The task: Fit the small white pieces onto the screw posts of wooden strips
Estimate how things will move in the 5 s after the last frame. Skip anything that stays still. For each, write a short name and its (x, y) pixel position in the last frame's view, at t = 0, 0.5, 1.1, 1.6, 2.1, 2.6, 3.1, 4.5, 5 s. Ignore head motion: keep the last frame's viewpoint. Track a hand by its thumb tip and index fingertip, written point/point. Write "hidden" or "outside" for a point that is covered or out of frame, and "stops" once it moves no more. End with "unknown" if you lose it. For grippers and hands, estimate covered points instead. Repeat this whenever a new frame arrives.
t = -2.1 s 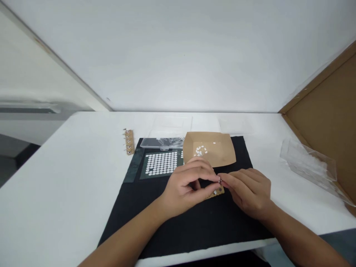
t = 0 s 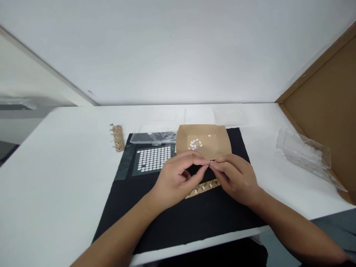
metal screw post with white pad: (211, 162) (206, 165) (207, 168) (210, 168) (209, 168) (210, 165) (211, 168) stops
left hand: (205, 167)/(211, 166) (204, 170)/(204, 171) (205, 171)/(209, 167) (209, 172)/(211, 168) (208, 169)/(209, 169) (207, 168)/(207, 167) (210, 168)/(210, 172) (209, 173)/(204, 173) (211, 167)/(206, 172)

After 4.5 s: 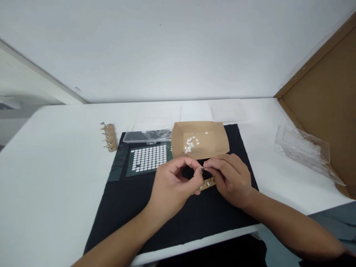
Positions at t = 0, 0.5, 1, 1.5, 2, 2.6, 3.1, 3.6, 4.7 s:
metal screw post with white pad: (203, 168) (205, 168) (208, 167) (206, 166) (210, 164) (216, 177) stops
left hand: (206, 172)/(200, 172) (207, 166)/(202, 171) (210, 169)/(206, 166) (210, 165)/(205, 170) (190, 155)/(192, 156) (182, 146)/(188, 147) (208, 200)/(202, 180) (204, 185)/(198, 185) (211, 184)/(216, 179)
right hand: (209, 165)/(206, 167) (211, 163)/(206, 167) (211, 163)/(208, 165) (212, 163)/(209, 165) (213, 163)/(211, 164) (217, 179)/(217, 179) (217, 182)/(217, 181) (217, 183)/(217, 183) (216, 185)/(217, 180)

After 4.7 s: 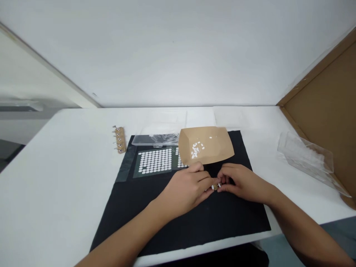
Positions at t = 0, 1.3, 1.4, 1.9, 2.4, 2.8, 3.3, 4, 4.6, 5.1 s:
metal screw post with white pad: (213, 187) (222, 193) (220, 192) (219, 192) (220, 186) (219, 187) (217, 178) (215, 178) (211, 180) (210, 183)
left hand: (215, 189)/(219, 184) (222, 197)/(217, 198) (222, 197)/(217, 197) (220, 197)/(218, 193) (214, 183)/(217, 184) (212, 189)/(221, 188) (211, 181)/(220, 180) (213, 183)/(219, 180) (214, 189)/(209, 181) (213, 190)/(207, 183)
right hand: (218, 190)/(220, 186) (216, 207)/(215, 193) (216, 202)/(213, 192) (220, 199)/(218, 197) (218, 191)/(219, 193) (220, 192)/(219, 199) (220, 180)/(217, 181) (217, 180)/(218, 180) (215, 180)/(215, 179) (214, 181)/(214, 181)

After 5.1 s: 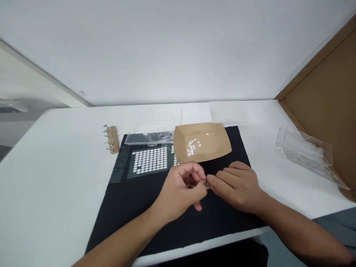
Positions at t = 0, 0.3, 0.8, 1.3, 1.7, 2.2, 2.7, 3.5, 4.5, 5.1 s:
metal screw post with white pad: (205, 181) (206, 183) (210, 181) (211, 181) (211, 177) (211, 176) (213, 176) (209, 180) (212, 184) (211, 186)
left hand: (209, 189)/(203, 182) (212, 186)/(205, 181) (214, 186)/(208, 179) (213, 183)/(209, 180) (211, 177)/(210, 175) (214, 179)/(211, 177) (215, 176)/(211, 180) (188, 158)/(192, 157) (203, 190)/(201, 186) (203, 189)/(199, 187)
right hand: (210, 179)/(211, 179) (211, 183)/(211, 182) (214, 182)/(212, 180) (214, 182)/(213, 180) (216, 178)/(212, 177) (216, 175)/(209, 174) (217, 173)/(207, 171) (211, 179)/(207, 179) (212, 184)/(212, 187) (212, 185)/(212, 186)

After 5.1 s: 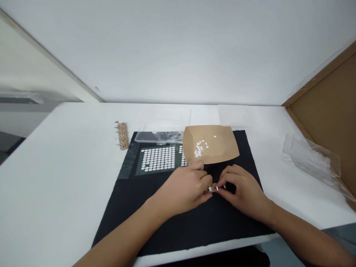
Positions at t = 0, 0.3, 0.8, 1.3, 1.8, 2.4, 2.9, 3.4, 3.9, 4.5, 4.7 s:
wooden strip with five holes: (211, 189) (211, 189) (211, 188) (212, 189) (219, 196) stops
metal screw post with white pad: (210, 189) (210, 189) (210, 189) (210, 190) (222, 181) (224, 186) (223, 183) (223, 181) (224, 179) (219, 184) (219, 187)
left hand: (210, 191)/(205, 189) (210, 192)/(205, 189) (209, 192)/(204, 190) (210, 190)/(209, 192) (220, 186)/(224, 185) (221, 184)/(223, 184) (219, 185)/(228, 183) (220, 182)/(223, 182) (219, 181)/(226, 179) (214, 186)/(219, 188) (215, 189)/(216, 191)
right hand: (218, 188)/(219, 189) (217, 188)/(219, 189) (220, 188)/(218, 189) (220, 190)/(218, 189) (221, 199)/(220, 178) (226, 187)/(223, 186) (227, 184)/(225, 184) (224, 183)/(222, 184) (225, 183)/(224, 185) (221, 187)/(220, 188) (220, 190)/(220, 191)

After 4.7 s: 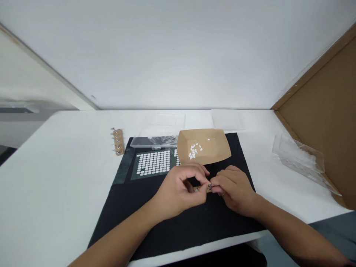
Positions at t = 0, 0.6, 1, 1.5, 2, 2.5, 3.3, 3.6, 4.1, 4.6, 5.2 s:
metal screw post with white pad: (210, 185) (214, 184) (214, 184) (213, 190) (214, 191) (214, 177) (210, 177) (207, 177) (205, 178) stops
left hand: (208, 188)/(208, 189) (214, 186)/(214, 189) (214, 188)/(213, 186) (211, 194)/(211, 191) (208, 194)/(213, 197) (209, 182)/(213, 180) (207, 176)/(208, 182) (206, 175)/(206, 182) (202, 176)/(201, 185) stops
right hand: (211, 188)/(212, 190) (216, 185)/(215, 193) (214, 184)/(213, 185) (214, 187)/(215, 189) (214, 192)/(212, 196) (217, 178)/(214, 178) (215, 184)/(211, 180) (213, 184)/(208, 180) (210, 184)/(205, 181) stops

